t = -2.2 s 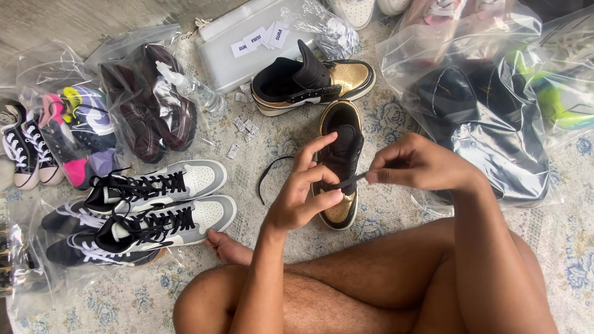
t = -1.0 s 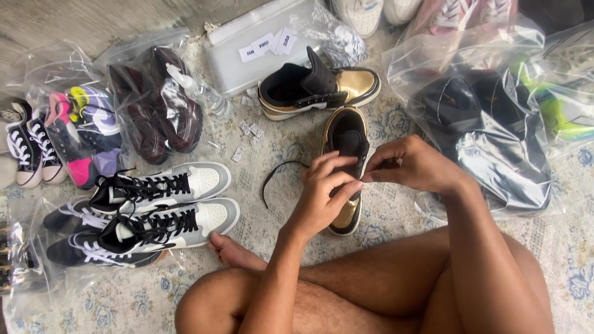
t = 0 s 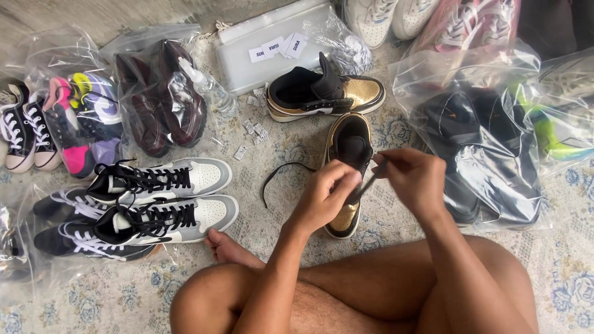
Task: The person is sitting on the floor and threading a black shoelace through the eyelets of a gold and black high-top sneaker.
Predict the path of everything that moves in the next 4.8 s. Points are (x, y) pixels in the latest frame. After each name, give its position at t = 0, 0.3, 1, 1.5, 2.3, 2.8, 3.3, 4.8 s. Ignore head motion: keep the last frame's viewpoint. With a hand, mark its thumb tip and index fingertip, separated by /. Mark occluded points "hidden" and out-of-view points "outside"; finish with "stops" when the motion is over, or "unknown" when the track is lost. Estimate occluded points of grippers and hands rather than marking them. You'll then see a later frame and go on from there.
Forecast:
black shoelace: (368, 183) (371, 189) (360, 192) (365, 186) (359, 179) (347, 169) (345, 176) (374, 189)
left hand: (361, 178)/(364, 184) (351, 173)/(356, 165) (349, 178)/(358, 168) (354, 167)/(361, 163) (349, 169)/(355, 163) (324, 154)/(328, 150) (314, 156)/(317, 151) (373, 198)/(369, 200)
right hand: (378, 162)/(379, 155) (380, 166)/(380, 161) (369, 173)/(368, 169) (367, 171)/(372, 163) (367, 165)/(371, 160) (371, 167)/(368, 159) (371, 219)/(380, 215) (387, 191)/(380, 198)

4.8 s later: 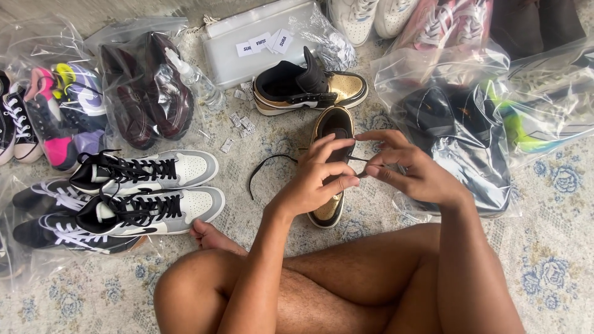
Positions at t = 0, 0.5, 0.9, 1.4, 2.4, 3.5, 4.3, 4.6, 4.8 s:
black shoelace: (358, 173) (342, 172) (353, 179) (356, 173) (355, 156) (336, 157) (342, 160) (339, 159) (333, 156)
left hand: (358, 181)/(354, 184) (324, 183)/(319, 191) (339, 189)/(336, 194) (332, 158)/(336, 155) (335, 154)/(330, 154) (294, 151)/(293, 153) (333, 154)/(332, 154) (321, 152)/(322, 153) (312, 145)/(312, 147)
right hand: (370, 173)/(364, 181) (361, 159)/(365, 172) (366, 167)/(367, 163) (370, 150)/(369, 145) (375, 153)/(373, 140) (381, 148)/(378, 138) (363, 157)/(359, 148) stops

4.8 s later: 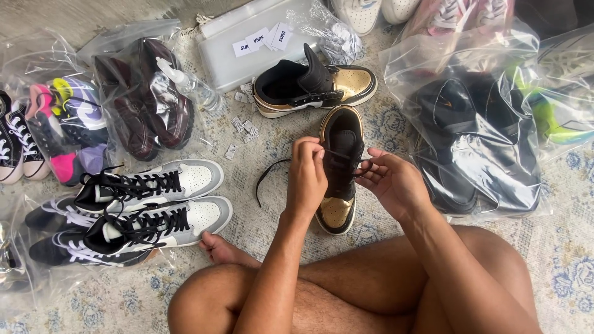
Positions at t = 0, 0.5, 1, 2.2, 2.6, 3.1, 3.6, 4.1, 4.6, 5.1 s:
black shoelace: (343, 161) (336, 162) (347, 170) (345, 160) (344, 165) (346, 161) (342, 162) (349, 170) (349, 177) (347, 177)
left hand: (320, 150)/(320, 152) (297, 151)/(301, 149) (339, 156)/(345, 148) (335, 150)/(331, 151) (340, 159)/(339, 146) (338, 158)/(335, 158) (326, 156)/(324, 157) (338, 184)/(332, 190) (337, 177)/(339, 184) (338, 163)/(330, 165)
right hand: (374, 158)/(371, 148) (369, 162)/(369, 151) (364, 165)/(366, 154) (355, 165)/(354, 154) (355, 167)/(356, 163) (358, 164)/(357, 154) (360, 160)/(362, 150) (368, 157)/(371, 178) (362, 170)/(360, 179) (357, 183)/(356, 186)

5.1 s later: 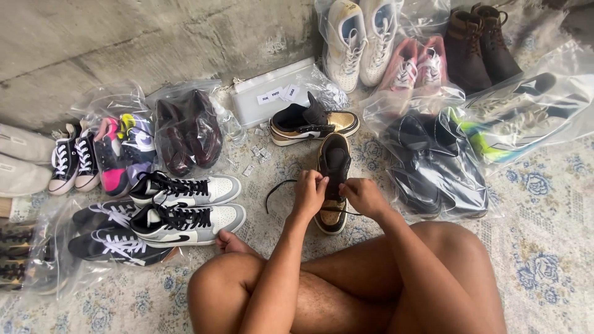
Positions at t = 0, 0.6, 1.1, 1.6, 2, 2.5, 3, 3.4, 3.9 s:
black shoelace: (334, 187) (336, 172) (321, 171) (336, 187) (338, 183) stops
left hand: (327, 178)/(321, 180) (289, 182)/(291, 190) (225, 185)/(231, 193) (268, 211)/(255, 195) (335, 175)/(328, 178) (336, 177)/(331, 175) (333, 181)/(328, 182) (326, 174)/(324, 176) (331, 182)/(329, 182)
right hand: (341, 188)/(342, 194) (400, 156)/(392, 166) (481, 154)/(478, 179) (401, 206)/(410, 204) (341, 185)/(350, 183) (343, 184)/(349, 184) (350, 187)/(354, 185) (362, 165)/(363, 168) (354, 177)/(354, 179)

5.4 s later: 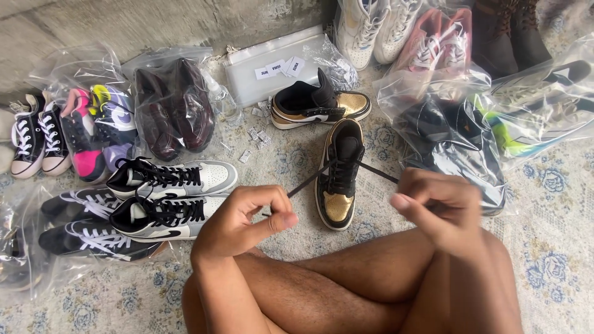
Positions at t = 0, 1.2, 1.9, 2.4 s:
left hand: (294, 216)/(285, 230) (340, 167)/(338, 171) (333, 168)/(328, 180) (312, 163)/(309, 171)
right hand: (395, 202)/(413, 225) (330, 190)/(327, 200) (377, 182)/(379, 197) (370, 204)/(366, 217)

